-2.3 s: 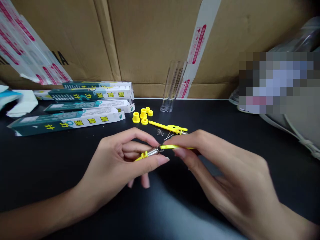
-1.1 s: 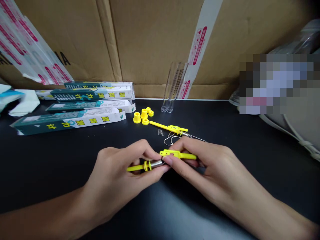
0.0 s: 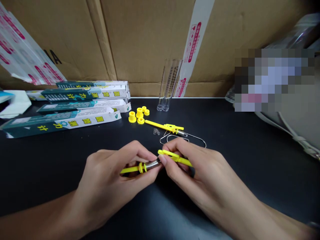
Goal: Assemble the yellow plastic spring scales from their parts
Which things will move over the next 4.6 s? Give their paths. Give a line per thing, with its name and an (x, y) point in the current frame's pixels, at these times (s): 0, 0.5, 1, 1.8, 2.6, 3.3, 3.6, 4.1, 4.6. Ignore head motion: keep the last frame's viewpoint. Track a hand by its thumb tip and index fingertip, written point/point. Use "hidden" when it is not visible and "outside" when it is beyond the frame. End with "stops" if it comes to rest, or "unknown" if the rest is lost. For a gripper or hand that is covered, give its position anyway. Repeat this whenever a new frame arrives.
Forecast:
yellow slotted plastic stem: (175, 157) (177, 142) (170, 159) (174, 155) (182, 160) (182, 160) (182, 153) (174, 158) (176, 160)
left hand: (153, 163)/(153, 165) (153, 166)/(147, 168) (149, 160)/(143, 164) (149, 162)/(146, 164) (154, 165)/(155, 170) (150, 163)/(155, 169) (150, 162)/(155, 168) (151, 159)/(151, 164) (154, 161)/(148, 163)
right hand: (164, 158)/(163, 166) (168, 144)/(167, 156) (168, 163)/(164, 157) (166, 157)/(156, 157) (166, 162)/(165, 173) (160, 159)/(162, 176) (166, 150)/(157, 160) (170, 163)/(162, 159) (169, 165)/(164, 160)

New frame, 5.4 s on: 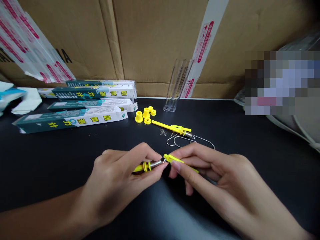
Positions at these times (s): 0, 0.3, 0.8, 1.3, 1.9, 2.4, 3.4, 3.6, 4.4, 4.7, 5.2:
yellow rod with metal spring and hook: (146, 167) (145, 165) (147, 165) (147, 165) (147, 167) (147, 168) (147, 166) (148, 162) (151, 158) (145, 151) (142, 156)
yellow slotted plastic stem: (179, 162) (176, 161) (174, 161) (177, 163) (179, 165) (180, 169) (181, 166) (179, 152) (193, 150) (187, 148) (183, 148)
left hand: (156, 161)/(157, 167) (153, 161)/(156, 165) (156, 162)/(157, 163) (157, 164)/(158, 163) (155, 161)/(155, 164) (156, 163)/(155, 165) (155, 162)/(157, 161) (159, 162)/(159, 156) (169, 172)/(164, 156) (167, 153)/(160, 146) (160, 156)/(157, 152)
right hand: (175, 169)/(170, 170) (170, 166)/(169, 170) (166, 163)/(167, 173) (172, 165)/(169, 171) (176, 166)/(171, 170) (172, 169)/(170, 174) (175, 169)/(172, 171) (178, 153)/(173, 153) (168, 149)/(165, 156) (163, 147)/(160, 153) (165, 147)/(159, 151)

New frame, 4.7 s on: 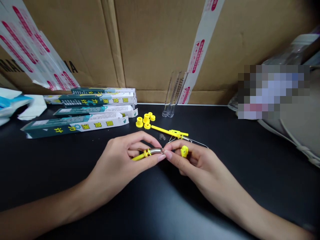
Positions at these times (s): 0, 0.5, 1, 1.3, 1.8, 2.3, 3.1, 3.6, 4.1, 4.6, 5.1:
yellow rod with metal spring and hook: (146, 154) (143, 159) (143, 160) (142, 158) stops
yellow slotted plastic stem: (185, 151) (181, 151) (179, 151) (173, 151) (175, 157) (173, 157) (168, 158) (167, 157) (166, 158) stops
left hand: (167, 156)/(159, 149) (160, 159)/(157, 155) (159, 161)/(157, 160) (158, 158)/(157, 156) (158, 156)/(155, 154) (159, 157)/(158, 157) (159, 157)/(157, 157) (158, 157)/(156, 157) (160, 158)/(158, 160) stops
right hand: (163, 150)/(160, 156) (164, 150)/(159, 154) (169, 151)/(162, 147) (176, 158)/(166, 149) (174, 163)/(166, 158) (174, 159)/(165, 159) (171, 161)/(161, 162) (169, 160)/(160, 164) (165, 164)/(160, 172) (163, 164)/(158, 170) (167, 165)/(161, 170)

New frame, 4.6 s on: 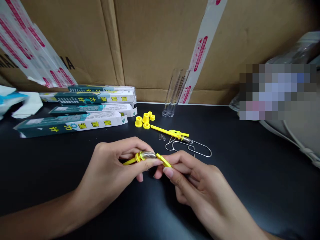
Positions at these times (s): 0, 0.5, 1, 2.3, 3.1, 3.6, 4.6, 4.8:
yellow rod with metal spring and hook: (138, 157) (140, 159) (140, 158) (151, 147) (146, 157) (146, 161) (147, 165) (146, 164)
yellow slotted plastic stem: (166, 161) (167, 162) (168, 159) (180, 149) (183, 150) (180, 153) (182, 158) (185, 158)
left hand: (158, 161)/(156, 162) (158, 162)/(155, 162) (159, 162)/(158, 160) (165, 147)/(161, 134) (168, 157)/(163, 154) (166, 160)/(163, 160) (166, 164)/(165, 166) (165, 162)/(165, 162)
right hand: (162, 166)/(157, 173) (167, 167)/(160, 172) (165, 163)/(158, 165) (168, 148)/(164, 152) (168, 150)/(161, 151) (173, 156)/(162, 152) (164, 158)/(174, 176) (165, 158)/(168, 171)

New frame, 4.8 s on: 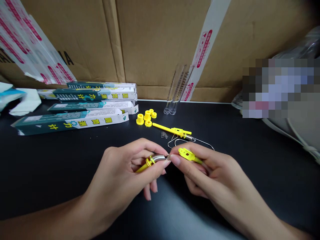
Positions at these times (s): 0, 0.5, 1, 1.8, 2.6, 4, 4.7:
yellow rod with metal spring and hook: (149, 162) (147, 158) (148, 159) (148, 164) (147, 164) (144, 157) (151, 167)
yellow slotted plastic stem: (190, 155) (190, 153) (179, 154) (189, 157) (188, 156) (177, 168) (183, 160)
left hand: (169, 160)/(169, 160) (166, 158)/(164, 157) (165, 159)/(166, 161) (167, 165)/(164, 166) (168, 164)/(166, 164) (158, 163)/(158, 163) (167, 168)/(170, 168)
right hand: (170, 156)/(172, 169) (171, 155)/(176, 168) (180, 161)/(167, 152) (173, 163)/(170, 170) (172, 157)/(174, 172) (173, 172)/(172, 173) (178, 164)/(175, 163)

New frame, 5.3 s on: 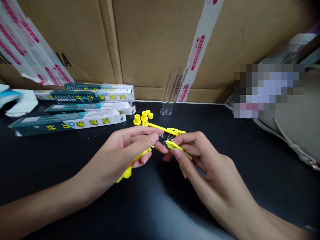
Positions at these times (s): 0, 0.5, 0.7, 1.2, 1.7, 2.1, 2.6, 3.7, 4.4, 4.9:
yellow rod with metal spring and hook: (135, 161) (135, 155) (125, 153) (122, 157) (122, 159) (123, 158) (123, 157) (123, 158) (122, 158) (123, 154)
yellow slotted plastic stem: (178, 149) (178, 149) (178, 152) (177, 162) (180, 158) (179, 164) (183, 170) (181, 174) (173, 174) (172, 171)
left hand: (162, 133)/(166, 134) (161, 142)/(164, 168) (157, 146)/(151, 173) (156, 158)/(154, 183) (157, 163)/(153, 189) (156, 164)/(154, 188) (156, 168)/(157, 191) (155, 170)/(163, 191) (155, 172)/(161, 192) (155, 169)/(160, 185)
right hand: (174, 153)/(170, 149) (175, 154)/(172, 151) (175, 157)/(171, 152) (174, 166)/(170, 162) (175, 162)/(170, 164) (174, 168)/(171, 168) (182, 173)/(178, 175) (180, 179)/(173, 174) (184, 174)/(172, 177) (187, 166)/(175, 173)

